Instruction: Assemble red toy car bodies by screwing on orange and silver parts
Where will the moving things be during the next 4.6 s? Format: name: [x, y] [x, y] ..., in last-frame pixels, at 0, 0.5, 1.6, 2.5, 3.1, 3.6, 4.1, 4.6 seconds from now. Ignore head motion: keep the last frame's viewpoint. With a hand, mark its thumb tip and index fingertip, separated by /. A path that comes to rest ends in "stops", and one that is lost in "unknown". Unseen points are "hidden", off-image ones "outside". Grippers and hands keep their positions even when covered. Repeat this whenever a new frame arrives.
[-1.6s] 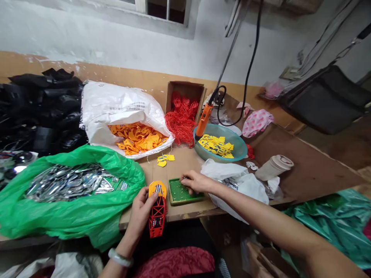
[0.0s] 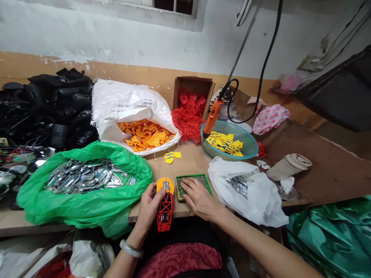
right hand: [185, 195]/[179, 185] [190, 200]/[185, 190] [182, 198]/[178, 186] [183, 204]/[176, 194] [182, 196]/[177, 191] [197, 205]/[189, 198] [192, 197]/[184, 191] [204, 179]/[204, 182]

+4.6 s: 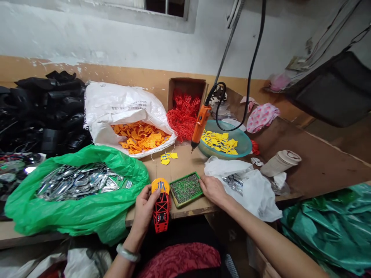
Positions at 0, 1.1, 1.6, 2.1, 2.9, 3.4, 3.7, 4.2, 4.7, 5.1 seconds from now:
green screw tray: [186, 189] [188, 181] [187, 185] [185, 181] [188, 189] [188, 190] [187, 190] [187, 190] [191, 190] [191, 191]
right hand: [201, 179]/[201, 182] [202, 173]/[202, 178] [202, 174]/[201, 179] [198, 176]/[199, 184] [203, 181]/[202, 187] [185, 203]/[178, 194] [192, 197]/[188, 194] [192, 194]/[189, 189] [197, 200]/[190, 196] [198, 200]/[195, 202]

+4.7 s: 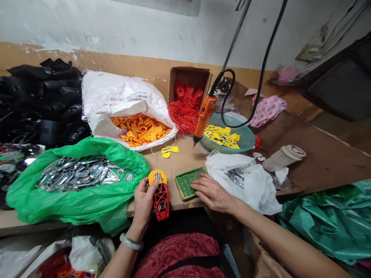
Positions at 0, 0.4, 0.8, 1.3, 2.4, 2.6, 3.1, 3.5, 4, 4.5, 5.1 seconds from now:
red toy car with orange hood: [160, 195] [161, 195] [160, 195] [160, 195] [160, 195] [160, 195] [161, 195] [168, 220] stops
left hand: [158, 179]/[156, 178] [158, 179]/[157, 178] [159, 179]/[157, 178] [158, 180]/[156, 178] [159, 180]/[157, 178] [158, 179]/[157, 178] [158, 179]/[157, 179] [175, 207]/[177, 198] [178, 204]/[178, 202] stops
right hand: [197, 192]/[190, 189] [199, 193]/[195, 194] [191, 197]/[185, 190] [193, 196]/[186, 190] [187, 185]/[187, 187] [187, 185]/[187, 187] [188, 186]/[186, 187] [187, 185]/[186, 186] [187, 185]/[186, 187] [188, 186]/[187, 189] [180, 180]/[181, 184]

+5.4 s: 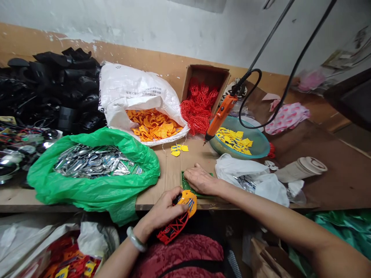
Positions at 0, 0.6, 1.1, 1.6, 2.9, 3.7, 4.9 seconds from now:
right hand: [188, 180]/[189, 184] [190, 177]/[191, 178] [205, 172]/[208, 173] unknown

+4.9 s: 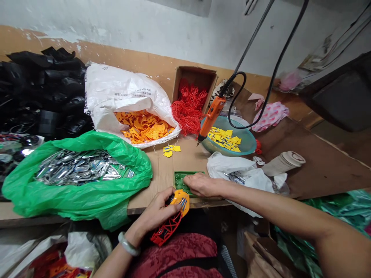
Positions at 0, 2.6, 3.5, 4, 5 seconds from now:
red toy car with orange hood: [172, 218] hidden hidden hidden [164, 198]
orange electric screwdriver: [211, 117] [211, 117] [207, 124] [218, 128] [200, 144]

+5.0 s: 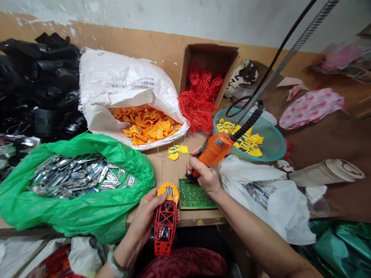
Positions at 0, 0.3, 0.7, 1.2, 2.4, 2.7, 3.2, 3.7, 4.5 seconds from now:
red toy car with orange hood: [166, 219] [167, 219] [169, 216] [170, 214] [165, 228] [159, 229] [154, 231] [152, 223] [163, 221]
orange electric screwdriver: [213, 151] [212, 152] [212, 153] [233, 140] [223, 139] [227, 114] stops
small yellow plastic panel: [173, 155] [173, 155] [173, 155] [173, 155] [173, 155] [173, 155] [172, 155] [169, 203] [169, 191]
left hand: [170, 193]/[170, 192] [171, 195]/[169, 192] [170, 195]/[169, 192] [167, 200]/[168, 191] [159, 207]/[161, 196] [153, 216]/[158, 200] [146, 233]/[153, 205] [151, 208]/[148, 197] [160, 208]/[154, 196]
right hand: [191, 158]/[192, 155] [190, 158]/[191, 154] [189, 160]/[191, 155] [200, 150]/[200, 146] [202, 154]/[202, 145] [203, 165]/[203, 160] [173, 158]/[172, 158] [174, 199]/[164, 208] [165, 206]/[163, 184]

